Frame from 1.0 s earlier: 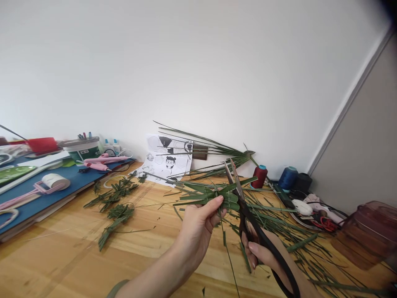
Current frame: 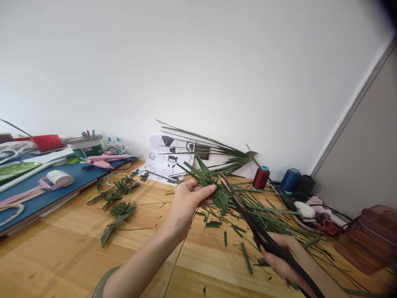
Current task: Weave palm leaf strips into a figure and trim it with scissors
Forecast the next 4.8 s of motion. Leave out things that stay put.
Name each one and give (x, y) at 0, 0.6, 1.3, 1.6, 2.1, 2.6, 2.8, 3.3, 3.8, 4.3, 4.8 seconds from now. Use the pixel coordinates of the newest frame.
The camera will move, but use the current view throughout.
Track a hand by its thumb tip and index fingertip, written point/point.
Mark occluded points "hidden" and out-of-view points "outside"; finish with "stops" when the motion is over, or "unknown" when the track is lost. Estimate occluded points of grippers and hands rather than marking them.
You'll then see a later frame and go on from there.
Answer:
black-handled scissors: (250, 220) (256, 219) (260, 231) (263, 238) stops
woven palm leaf figure: (213, 188) (210, 188) (226, 206) (235, 204) (241, 227) (240, 230) (239, 230) (243, 231) (240, 228) (239, 219) (230, 206)
left hand: (217, 186)/(216, 184) (208, 181)/(210, 186) (224, 203)/(219, 200) (206, 187)/(209, 188) (238, 214)/(236, 210) (233, 215)/(235, 217) (232, 214)/(233, 215) (234, 213)/(234, 214) (233, 211)/(234, 212) (226, 205)/(231, 205) (226, 206)/(221, 206)
right hand: (264, 252)/(271, 262) (254, 236)/(262, 245) (234, 217)/(228, 218) (247, 211)/(248, 220) (251, 227)/(256, 241) (251, 231)/(256, 243) (250, 228)/(253, 237) (251, 224)/(253, 233) (250, 224)/(249, 229) (248, 215)/(248, 218) (241, 222)/(232, 215)

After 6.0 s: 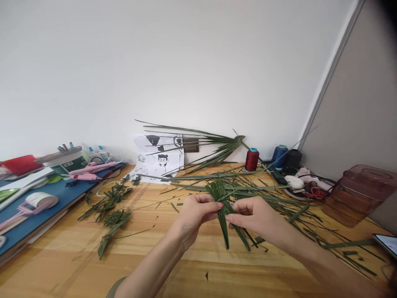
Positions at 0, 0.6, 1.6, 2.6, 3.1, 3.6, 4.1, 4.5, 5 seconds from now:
woven palm leaf figure: (221, 199) (222, 200) (225, 195) (222, 200) (226, 191) (221, 196) (225, 195) (217, 194) (222, 207)
left hand: (226, 205)/(218, 209) (224, 202)/(215, 207) (230, 208)/(222, 203) (211, 198)/(211, 190) (218, 197)/(219, 191) (215, 191)/(215, 191) (219, 193)/(218, 195) (214, 190)/(213, 190) (223, 198)/(218, 207)
right hand: (228, 215)/(237, 225) (225, 223)/(230, 231) (233, 199)/(232, 207) (232, 203)/(234, 214) (224, 205)/(225, 211) (226, 202)/(227, 214) (231, 198)/(233, 212) (228, 210)/(224, 210) (233, 190)/(228, 195)

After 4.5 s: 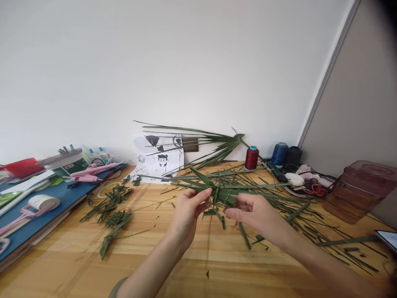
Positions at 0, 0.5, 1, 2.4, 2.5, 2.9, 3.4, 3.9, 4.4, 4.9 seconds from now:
black-handled scissors: (243, 212) (243, 212) (243, 212) (243, 212) (243, 212) (243, 212) (240, 208) (238, 207) (239, 205) (257, 205)
woven palm leaf figure: (216, 193) (221, 206) (223, 215) (229, 189) (229, 189) (227, 190) (217, 205) (207, 199) (205, 197) (201, 195)
left hand: (213, 189)/(212, 189) (222, 197)/(218, 206) (227, 206)/(214, 215) (224, 195)/(220, 195) (221, 193)/(218, 195) (210, 187)/(217, 194) (224, 194)/(222, 194) (210, 187)/(211, 190) (208, 188)/(209, 190) (207, 185)/(204, 186)
right hand: (228, 209)/(223, 209) (232, 188)/(228, 194) (225, 196)/(232, 210) (238, 176)/(238, 177) (237, 176)/(238, 178) (236, 177)/(237, 179) (223, 189)/(223, 193) (250, 211)/(250, 209) (258, 214)/(255, 212) (258, 222)/(261, 222)

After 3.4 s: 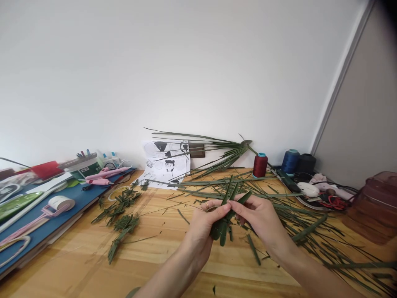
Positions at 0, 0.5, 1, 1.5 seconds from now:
black-handled scissors: (248, 219) (246, 217) (247, 216) (266, 216)
woven palm leaf figure: (224, 215) (213, 208) (212, 206) (208, 204)
left hand: (231, 204)/(229, 203) (217, 196)/(217, 198) (214, 196)/(216, 198) (214, 194)/(210, 194)
right hand: (230, 199)/(229, 202) (259, 223)/(259, 221) (268, 227)/(265, 224) (268, 236)/(271, 236)

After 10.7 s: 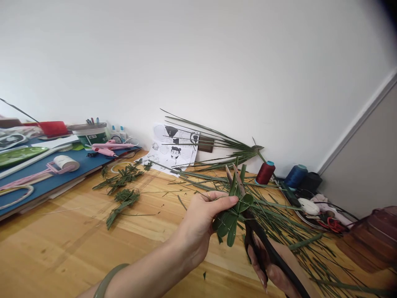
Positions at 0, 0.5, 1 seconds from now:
woven palm leaf figure: (233, 212) (229, 210) (228, 204)
left hand: (238, 199)/(233, 207) (241, 198)/(232, 198) (236, 200)/(228, 195)

